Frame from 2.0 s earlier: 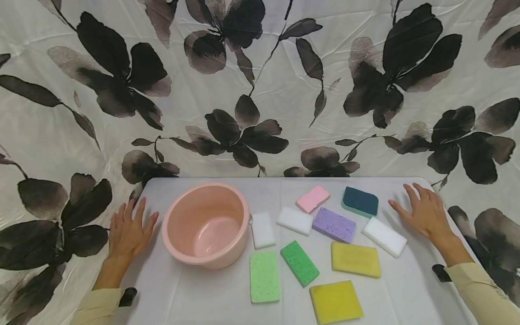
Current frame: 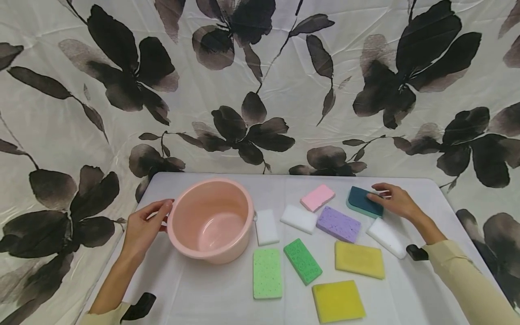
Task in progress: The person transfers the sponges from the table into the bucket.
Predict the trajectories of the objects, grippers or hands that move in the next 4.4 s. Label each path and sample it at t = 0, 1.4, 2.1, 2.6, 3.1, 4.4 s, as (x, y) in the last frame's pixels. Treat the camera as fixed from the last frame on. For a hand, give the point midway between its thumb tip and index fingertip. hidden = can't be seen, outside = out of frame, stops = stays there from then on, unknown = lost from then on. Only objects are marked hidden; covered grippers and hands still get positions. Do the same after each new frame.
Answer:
dark teal scouring sponge: (365, 202) (366, 204) (366, 193) (358, 185) (345, 181) (286, 180)
right hand: (361, 190) (362, 197) (365, 186) (359, 179) (347, 174) (288, 173)

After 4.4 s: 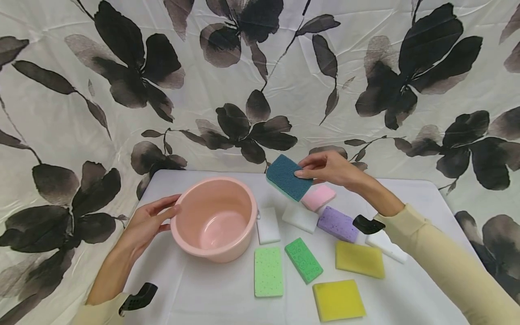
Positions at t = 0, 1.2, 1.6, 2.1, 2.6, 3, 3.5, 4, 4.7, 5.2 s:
dark teal scouring sponge: (289, 178) (230, 199) (220, 214) (218, 233) (220, 238) (224, 238) stops
right hand: (292, 171) (230, 190) (217, 204) (212, 223) (213, 232) (212, 230) (211, 220) (220, 204) (249, 184) (268, 187)

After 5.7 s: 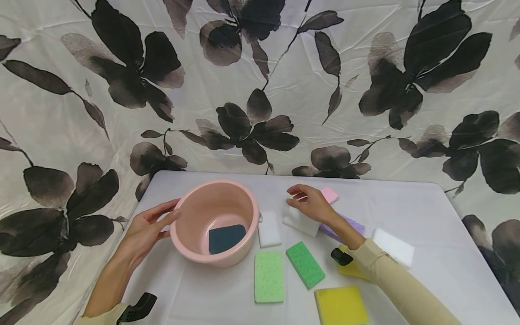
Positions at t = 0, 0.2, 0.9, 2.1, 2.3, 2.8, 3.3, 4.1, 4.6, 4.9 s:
white sponge: (301, 222) (301, 222) (301, 220) (303, 206) (301, 201) (288, 192) (270, 187) (240, 196) (227, 207) (221, 215)
right hand: (280, 196) (281, 199) (282, 208) (290, 189) (288, 184) (278, 175) (261, 168) (231, 178) (217, 189) (211, 198)

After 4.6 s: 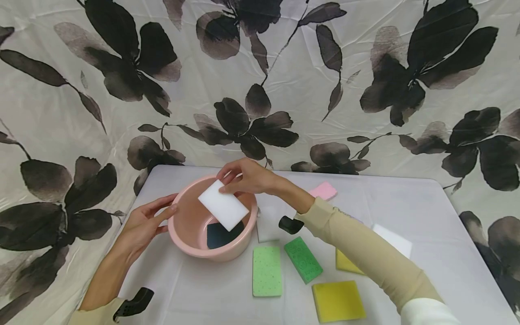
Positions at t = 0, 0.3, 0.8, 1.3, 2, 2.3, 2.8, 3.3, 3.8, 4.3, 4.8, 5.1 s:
white sponge: (223, 205) (218, 212) (218, 224) (219, 234) stops
right hand: (214, 187) (208, 195) (203, 208) (201, 220) (204, 210) (208, 200) (222, 185) (243, 174) (257, 180) (263, 193) (262, 207) (264, 213)

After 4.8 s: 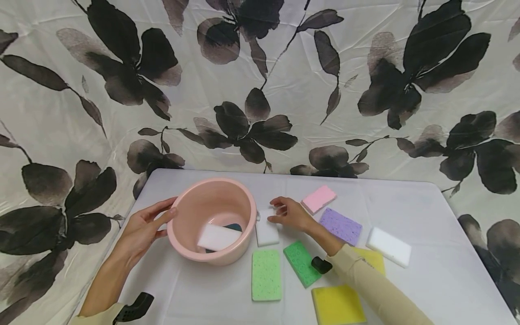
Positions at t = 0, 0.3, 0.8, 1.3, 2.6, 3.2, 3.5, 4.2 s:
white sponge: (267, 227) (267, 227) (267, 228) (274, 221) (283, 199) (263, 189) (251, 189) (227, 192)
right hand: (262, 210) (263, 216) (265, 213) (272, 205) (279, 182) (260, 171) (248, 171) (222, 176)

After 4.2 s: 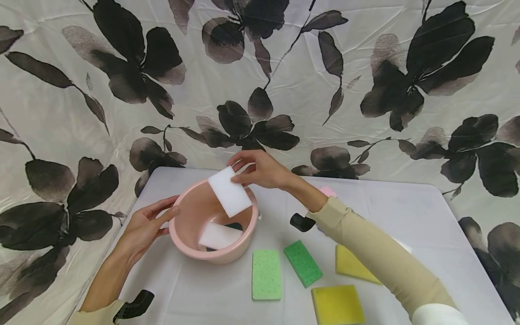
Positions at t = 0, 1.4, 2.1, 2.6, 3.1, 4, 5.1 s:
white sponge: (230, 191) (218, 209) (221, 216) stops
right hand: (224, 175) (203, 201) (205, 210) (209, 201) (219, 196) (251, 187) (283, 209)

